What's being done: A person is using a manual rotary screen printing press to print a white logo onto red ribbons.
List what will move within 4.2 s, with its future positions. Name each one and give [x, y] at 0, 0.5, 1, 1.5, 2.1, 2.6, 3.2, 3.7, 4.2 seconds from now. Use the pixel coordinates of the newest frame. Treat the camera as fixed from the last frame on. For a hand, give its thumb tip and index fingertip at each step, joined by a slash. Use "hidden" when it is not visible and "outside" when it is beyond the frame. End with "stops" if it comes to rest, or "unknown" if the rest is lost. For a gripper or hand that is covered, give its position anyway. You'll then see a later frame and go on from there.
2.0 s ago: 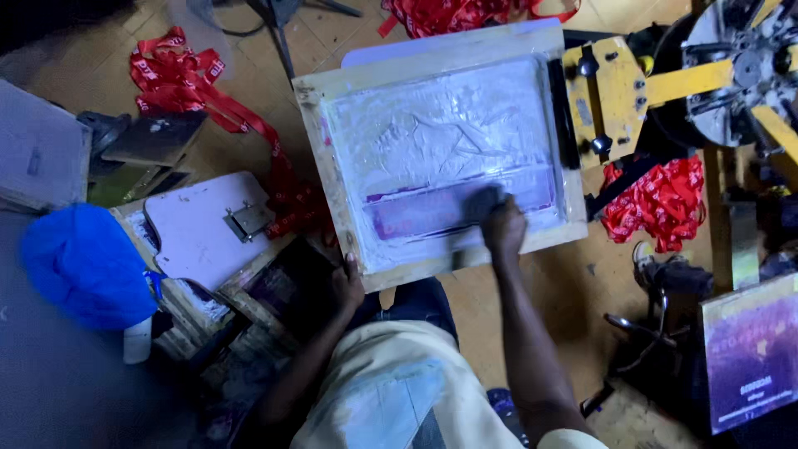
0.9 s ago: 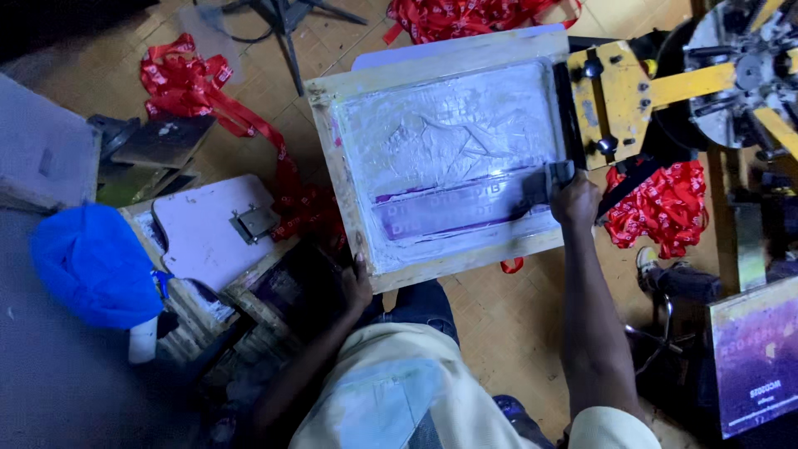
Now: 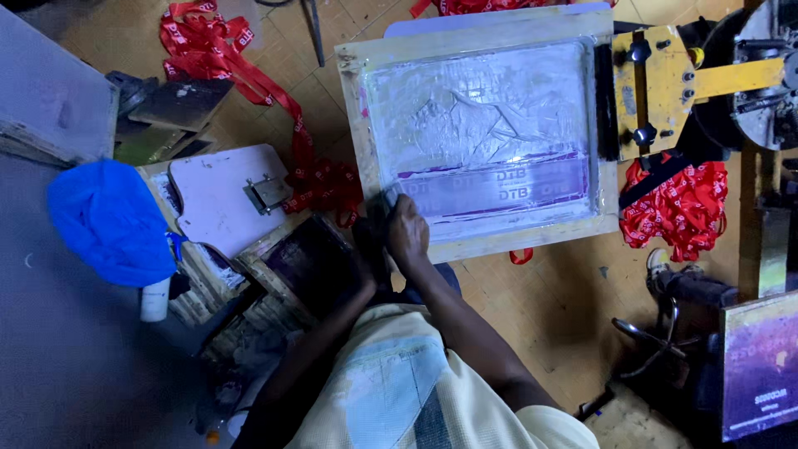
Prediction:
wooden-framed printing screen: [481, 135] [475, 138] [483, 149] [527, 145] [630, 105] [653, 37] [668, 87] stops
small dark squeegee: [391, 202] [565, 150] [598, 130] [777, 47] stops
long red ribbon: hidden hidden hidden hidden hidden hidden [496, 206] [502, 213] [523, 213]
left hand: [370, 243]/[371, 248] [380, 234]/[380, 255] [379, 238]/[380, 257] [394, 249]/[386, 277] [367, 228]/[386, 233] [392, 216]/[403, 216] [410, 222]/[410, 222] [414, 235]/[411, 233] [417, 229]/[412, 234]
right hand: [388, 221]/[399, 205] [561, 157]/[570, 147] [589, 126]/[619, 103] [499, 270]/[512, 270] [606, 245]/[613, 247] [648, 219]/[665, 200] [617, 197]/[605, 206] [632, 196]/[632, 202] [666, 206]/[667, 209]

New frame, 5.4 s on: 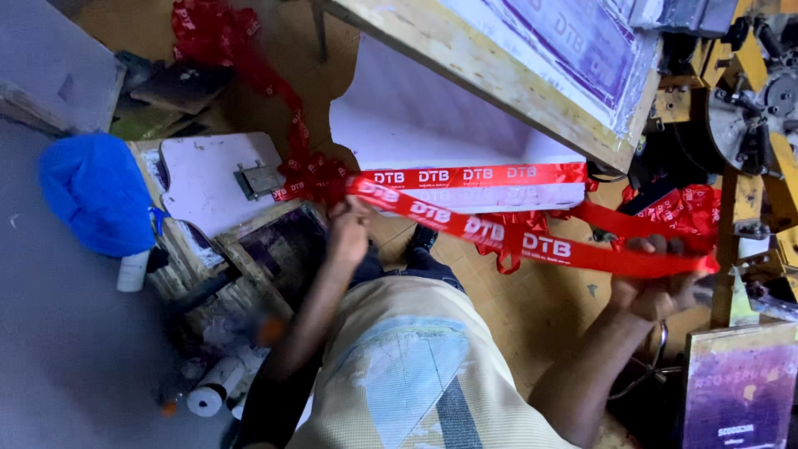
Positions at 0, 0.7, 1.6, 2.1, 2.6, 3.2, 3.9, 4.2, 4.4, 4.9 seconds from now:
wooden-framed printing screen: [530, 27] [530, 27] [530, 27] [530, 27] [530, 27] [530, 27] [530, 27] [530, 27] [530, 27] [535, 2]
long red ribbon: [499, 234] [416, 203] [419, 200] [420, 198] [416, 196] [422, 197] [431, 194] [456, 191] [465, 188] [493, 203]
left hand: [360, 209]/[351, 200] [175, 211]/[181, 208] [183, 204]/[186, 203] [188, 204]/[190, 206] [192, 205]/[192, 202] [197, 201]/[198, 200] [323, 196]/[312, 188] [410, 227]/[417, 205] [399, 220]/[402, 196] [348, 179]/[359, 192]
right hand: [697, 268]/[688, 262] [601, 190]/[607, 195] [577, 188]/[584, 197] [578, 191]/[585, 200] [577, 191]/[584, 199] [578, 187]/[586, 200] [512, 204]/[533, 190] [462, 215]/[468, 195] [539, 204]/[553, 195] [597, 190]/[578, 175]

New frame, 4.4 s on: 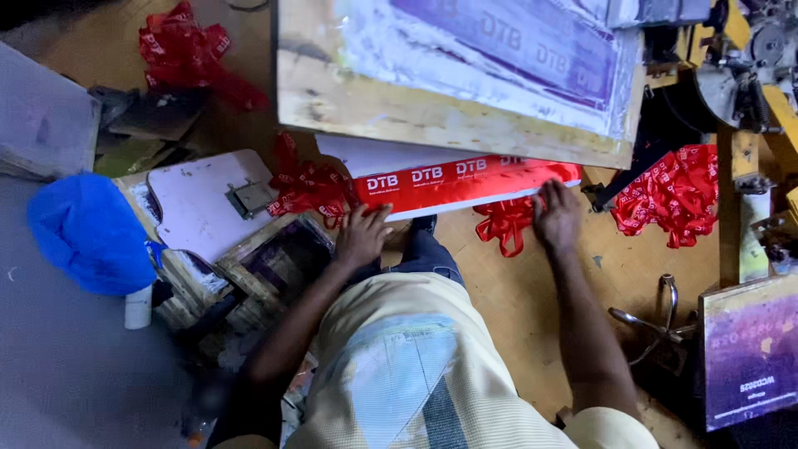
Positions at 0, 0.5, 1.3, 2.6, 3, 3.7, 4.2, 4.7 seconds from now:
wooden-framed printing screen: [474, 35] [466, 17] [535, 33] stops
long red ribbon: [449, 193] [473, 209] stops
long red ribbon: [456, 168] [456, 168] [457, 175] [485, 195] [446, 200] [412, 197] stops
left hand: [390, 226]/[390, 201] [334, 190]/[347, 201] [359, 194]/[356, 197] [371, 202]/[371, 202] [271, 214]/[272, 214] [193, 233]/[191, 231] [193, 244]/[189, 238] [191, 237]/[191, 233]
right hand: [528, 191]/[541, 181] [582, 179]/[561, 165] [573, 148]/[570, 159] [613, 188]/[602, 174] [628, 189]/[616, 176] [581, 164]/[592, 169] [580, 163]/[588, 177] [578, 165]/[587, 178]

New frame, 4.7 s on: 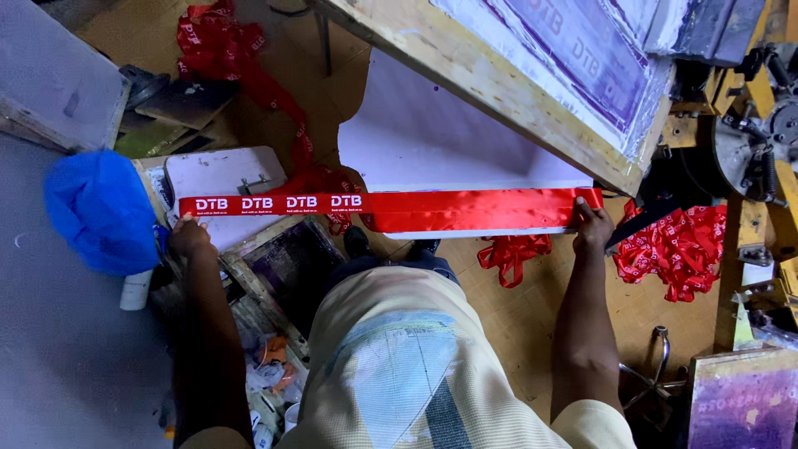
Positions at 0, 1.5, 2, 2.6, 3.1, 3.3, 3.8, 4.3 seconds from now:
wooden-framed printing screen: [549, 35] outside outside [463, 110] [450, 143] [451, 145] [445, 143] [448, 138]
small dark squeegee: [702, 30] [702, 30] [702, 30] [702, 30] [560, 127] [510, 120] [552, 147] [468, 183]
long red ribbon: [405, 202] [461, 184] [461, 184] hidden hidden hidden hidden hidden
left hand: [183, 210]/[183, 207] [381, 214]/[381, 212] [317, 171]/[345, 186] [319, 204]/[313, 215] [322, 217]/[325, 221] [325, 215]/[329, 227] [330, 215]/[336, 229] [330, 214]/[337, 226]
right hand: [579, 195]/[587, 210] [521, 157]/[551, 145] [546, 187]/[566, 178] [599, 166]/[601, 163] [543, 129]/[561, 129] [504, 126]/[514, 126] [548, 148]/[554, 146] [478, 206]/[487, 185]

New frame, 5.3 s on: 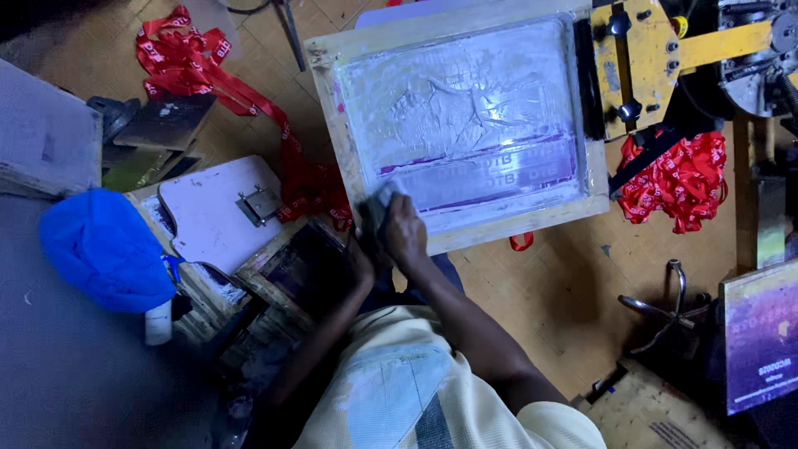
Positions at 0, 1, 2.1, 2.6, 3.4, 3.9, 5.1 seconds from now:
wooden-framed printing screen: [461, 125] [458, 125] [453, 133] [468, 129] [629, 102] [687, 34] [744, 58]
small dark squeegee: [388, 201] [507, 171] [481, 161] [569, 100] outside stops
left hand: [357, 230]/[360, 228] [359, 227]/[359, 223] [359, 226]/[359, 223] [357, 230]/[361, 234] [404, 238]/[405, 270] [379, 211]/[390, 224] [393, 223]/[394, 224]
right hand: [395, 218]/[398, 198] [520, 176]/[527, 169] [487, 163]/[495, 154] [567, 98]/[584, 83] [543, 254]/[547, 262] [585, 221]/[608, 206] [626, 164]/[623, 179]

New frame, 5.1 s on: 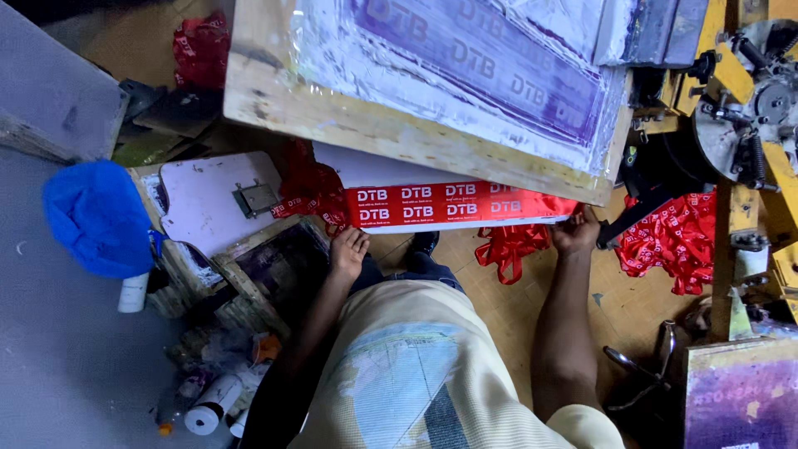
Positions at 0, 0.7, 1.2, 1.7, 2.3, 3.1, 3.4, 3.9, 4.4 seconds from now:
long red ribbon: [455, 213] [490, 222] [428, 217] [409, 220] [408, 216] [409, 213] stops
left hand: [353, 226]/[356, 227] [362, 221]/[367, 220] [238, 223]/[231, 227] [198, 233]/[204, 227] [188, 223]/[194, 218] [197, 218]/[200, 218] [196, 223]/[201, 216] [207, 217]/[213, 216] [239, 232]/[232, 232]
right hand: [585, 202]/[580, 216] [642, 235]/[645, 247] [604, 216]/[613, 216] [577, 211]/[585, 219] [573, 207]/[579, 213] [566, 213]/[577, 218] [583, 202]/[584, 213] [566, 211]/[578, 211] [590, 202]/[593, 213]

